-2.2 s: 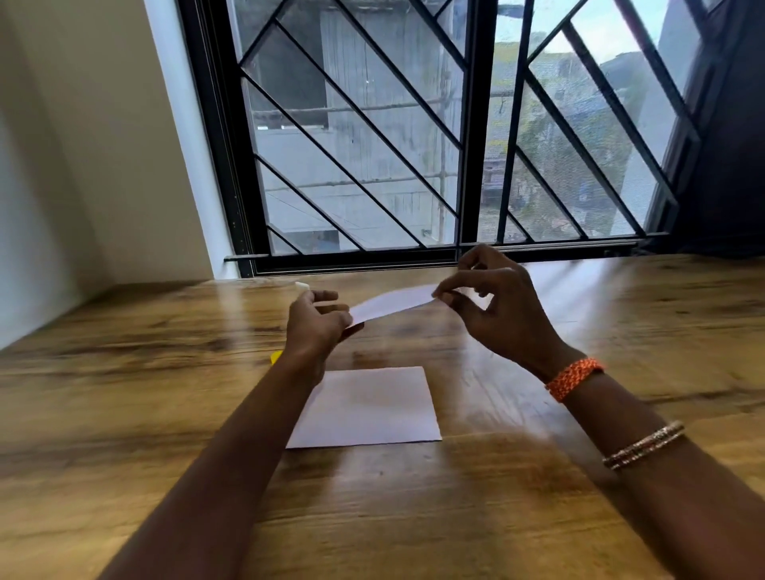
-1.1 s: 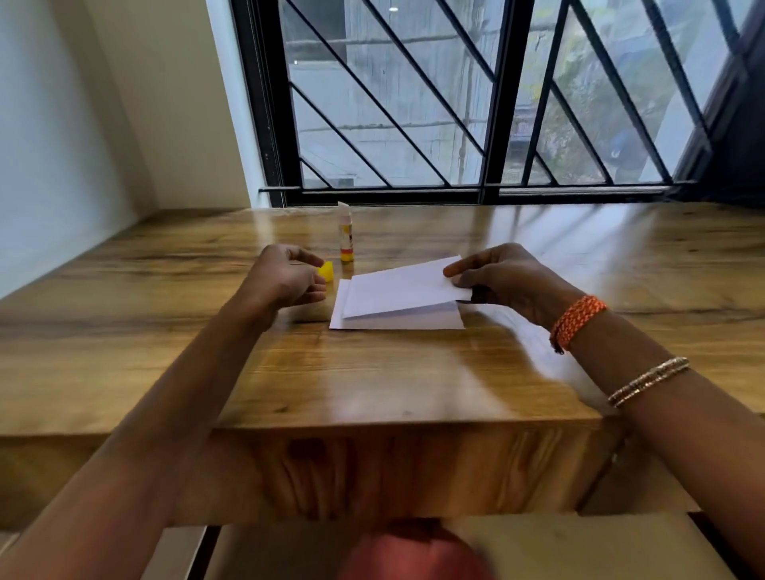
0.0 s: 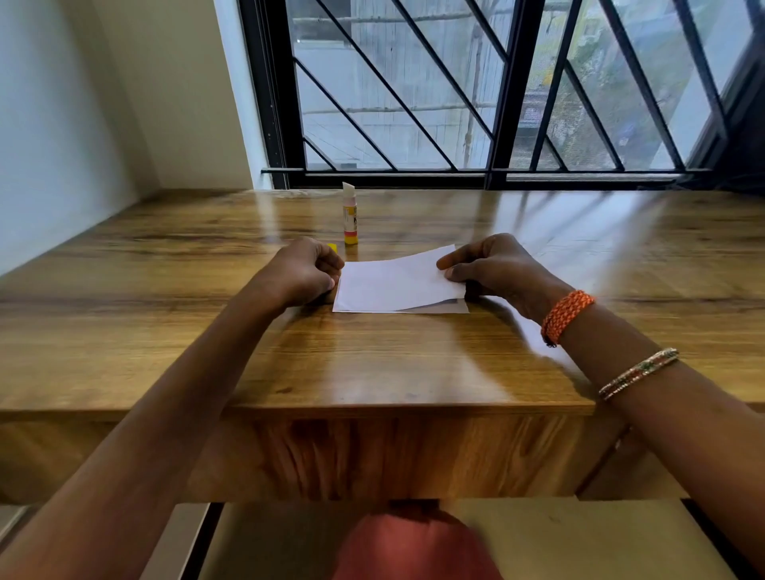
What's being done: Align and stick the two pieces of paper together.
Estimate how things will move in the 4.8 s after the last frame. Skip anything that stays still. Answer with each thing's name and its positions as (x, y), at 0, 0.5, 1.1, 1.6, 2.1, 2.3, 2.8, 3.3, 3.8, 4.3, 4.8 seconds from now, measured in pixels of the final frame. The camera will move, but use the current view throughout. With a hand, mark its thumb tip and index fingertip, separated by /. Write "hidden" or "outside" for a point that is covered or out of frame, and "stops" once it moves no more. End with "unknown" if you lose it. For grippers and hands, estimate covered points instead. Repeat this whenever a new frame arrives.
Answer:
white paper sheet: (396, 282) (396, 284) (397, 285) (399, 285) (404, 285) (405, 287) (409, 289) (411, 290) (433, 275) (404, 289) (409, 289)
left hand: (325, 282)/(342, 262) (349, 286)/(348, 269) (350, 284)/(350, 272) (349, 286)/(348, 276) (359, 286)/(354, 277) (360, 287)/(355, 278) (369, 293)/(385, 263) (374, 288)/(372, 262) (371, 288)/(364, 260) stops
right hand: (448, 274)/(439, 268) (447, 275)/(438, 267) (441, 278)/(437, 269) (439, 283)/(437, 263) (440, 280)/(443, 258) (436, 283)/(440, 266) (442, 283)/(442, 266) (445, 281)/(451, 263) (374, 287)/(375, 259) (430, 284)/(446, 260) (439, 328)/(451, 288)

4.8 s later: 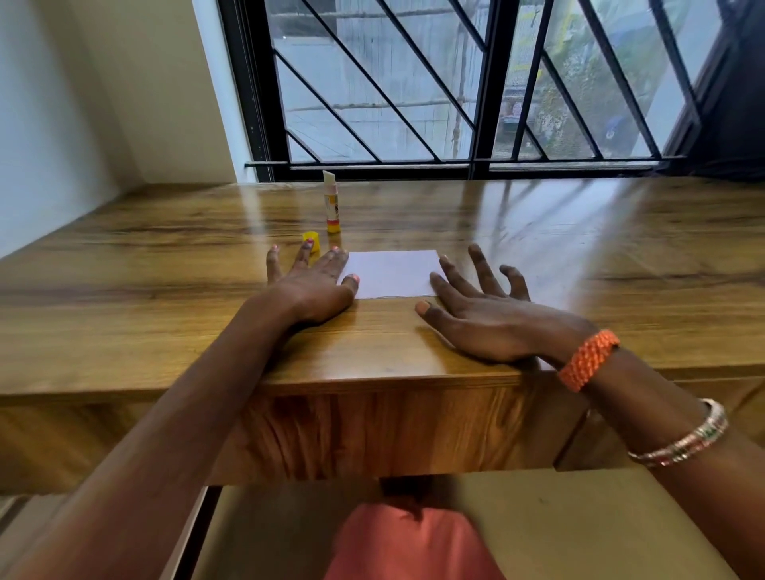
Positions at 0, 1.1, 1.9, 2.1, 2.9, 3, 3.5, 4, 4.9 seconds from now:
white paper sheet: (390, 274) (392, 274) (373, 272) (375, 274) (379, 262) (380, 258) (373, 255) (379, 256) (355, 276)
left hand: (353, 273)/(344, 247) (366, 278)/(345, 248) (346, 280)/(340, 250) (340, 283)/(337, 251) (340, 292)/(323, 228) (339, 290)/(321, 226) (336, 300)/(317, 224) (336, 297)/(315, 228) (337, 291)/(319, 247)
right hand: (416, 307)/(429, 270) (429, 299)/(437, 272) (375, 295)/(383, 266) (393, 267)/(414, 251) (319, 296)/(337, 265) (325, 288)/(338, 259) (301, 275)/(316, 252) (299, 271)/(307, 259) (353, 260)/(370, 245)

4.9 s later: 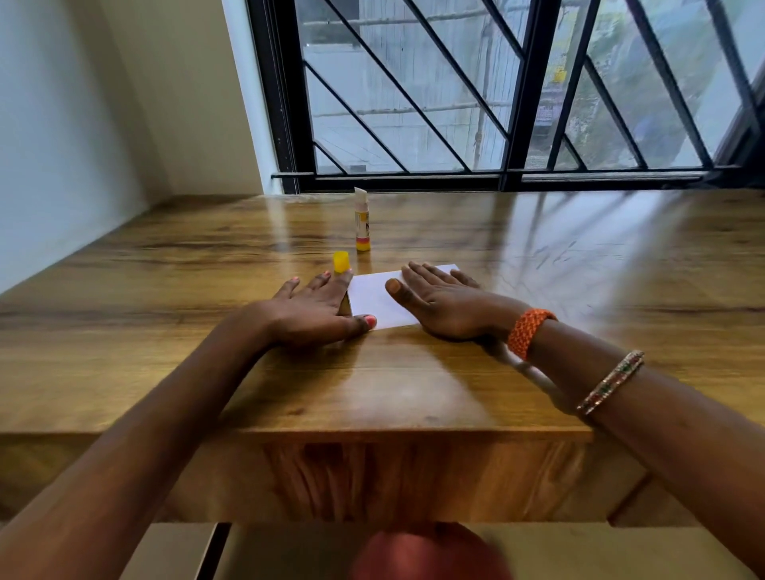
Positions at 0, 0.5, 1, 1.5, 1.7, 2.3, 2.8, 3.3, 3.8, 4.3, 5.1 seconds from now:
white paper sheet: (387, 300) (402, 299) (415, 295) (416, 292) (415, 288) (400, 246) (384, 199) (419, 177) (421, 204) (449, 231) (598, 363)
left hand: (370, 318)/(349, 268) (369, 318)/(351, 268) (366, 267)/(358, 244) (368, 277)/(358, 255) (374, 260)/(367, 246) (349, 206)/(348, 216) (314, 188)/(319, 192) (379, 241)/(372, 218) (383, 260)/(377, 232) (410, 277)/(415, 244) (516, 310)/(514, 305)
right hand: (388, 286)/(403, 266) (422, 286)/(443, 266) (426, 248)/(447, 259) (434, 256)/(448, 261) (412, 235)/(401, 245) (431, 207)/(428, 207) (421, 224)/(420, 219) (385, 246)/(384, 255) (461, 192)/(460, 202) (486, 197)/(490, 186) (569, 283)/(578, 276)

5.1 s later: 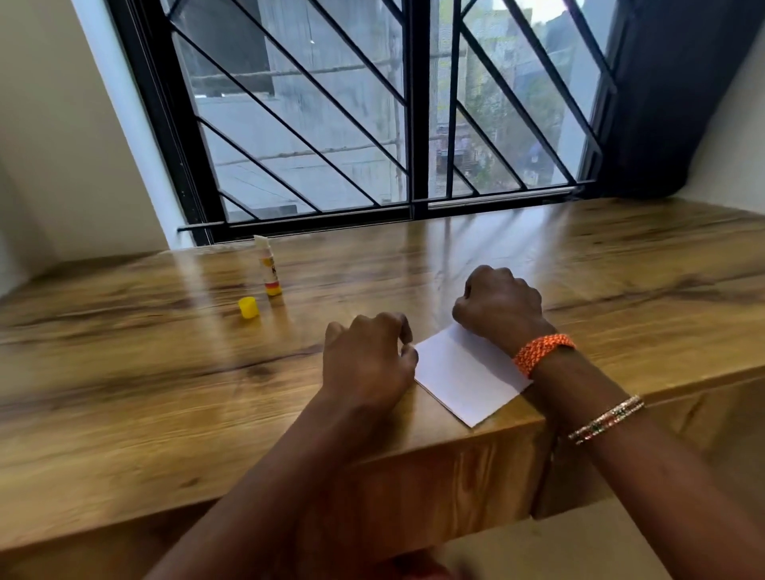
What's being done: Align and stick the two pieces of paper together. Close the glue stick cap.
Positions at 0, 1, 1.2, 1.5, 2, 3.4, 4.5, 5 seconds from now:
white paper sheet: (469, 372) (458, 362) (458, 360) (455, 324) stops
glue stick: (268, 267) (268, 267) (268, 267) (268, 267) (265, 261) (284, 231) (277, 219) (284, 213)
left hand: (413, 332)/(413, 328) (430, 352)/(387, 316) (426, 355)/(382, 319) (393, 325)/(347, 303) (276, 275)/(244, 263) (296, 208)/(302, 233) (281, 208)/(290, 221) (290, 217)/(302, 202)
right hand: (461, 299)/(469, 291) (475, 303)/(470, 292) (474, 303)/(471, 286) (458, 297)/(462, 275) (299, 270)/(298, 273) (297, 255)/(316, 246) (303, 239)/(308, 223) (316, 211)/(306, 223)

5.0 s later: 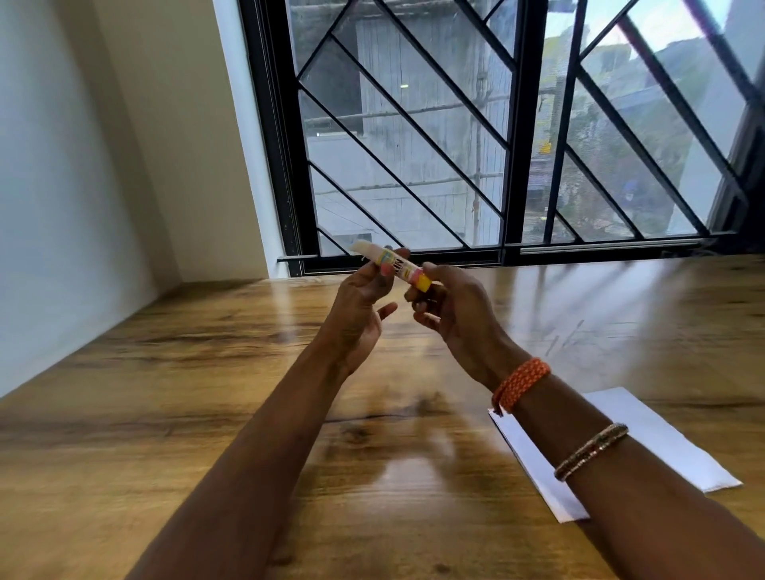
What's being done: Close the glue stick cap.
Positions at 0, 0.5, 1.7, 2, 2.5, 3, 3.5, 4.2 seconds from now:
glue stick: (392, 264) (389, 267) (391, 274) (398, 280) (396, 282) (395, 277) (398, 281) (417, 290)
left hand: (397, 268)/(411, 254) (397, 256)/(409, 268) (395, 259)/(402, 267) (399, 275)/(412, 283) (396, 265)/(404, 279) (398, 261)/(402, 275) (403, 280)/(407, 278) (424, 295)/(419, 279)
right hand: (424, 264)/(410, 274) (407, 282)/(425, 258) (426, 293)/(404, 271) (410, 293)/(425, 286) (408, 299)/(424, 284) (427, 299)/(430, 277) (417, 301)/(427, 297) (435, 318)/(441, 302)

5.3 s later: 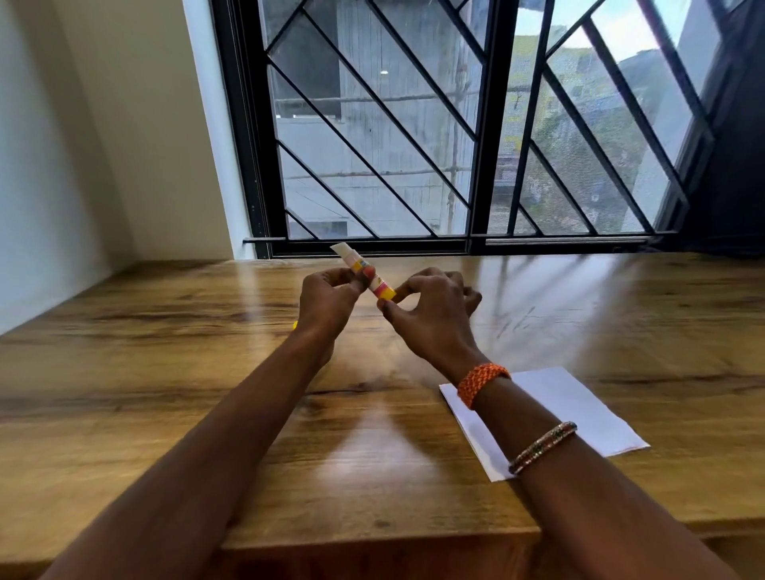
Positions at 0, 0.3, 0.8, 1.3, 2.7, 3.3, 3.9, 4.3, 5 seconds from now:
glue stick: (363, 271) (368, 274) (364, 267) (359, 265) (373, 263) (366, 265) (366, 268) (374, 256) (363, 254)
left hand: (375, 265)/(378, 271) (374, 270)/(381, 274) (373, 261)/(379, 272) (363, 270)/(371, 270) (380, 251)/(381, 271) (376, 252)/(377, 268) (380, 259)/(376, 268) (377, 259)/(382, 262) (366, 252)/(371, 252)
right hand: (381, 297)/(395, 290) (380, 299)/(399, 294) (388, 273)/(393, 281) (377, 277)/(391, 277) (382, 281)/(385, 262) (378, 283)/(386, 265) (389, 282)/(397, 279) (393, 262)/(406, 273) (397, 262)/(398, 270)

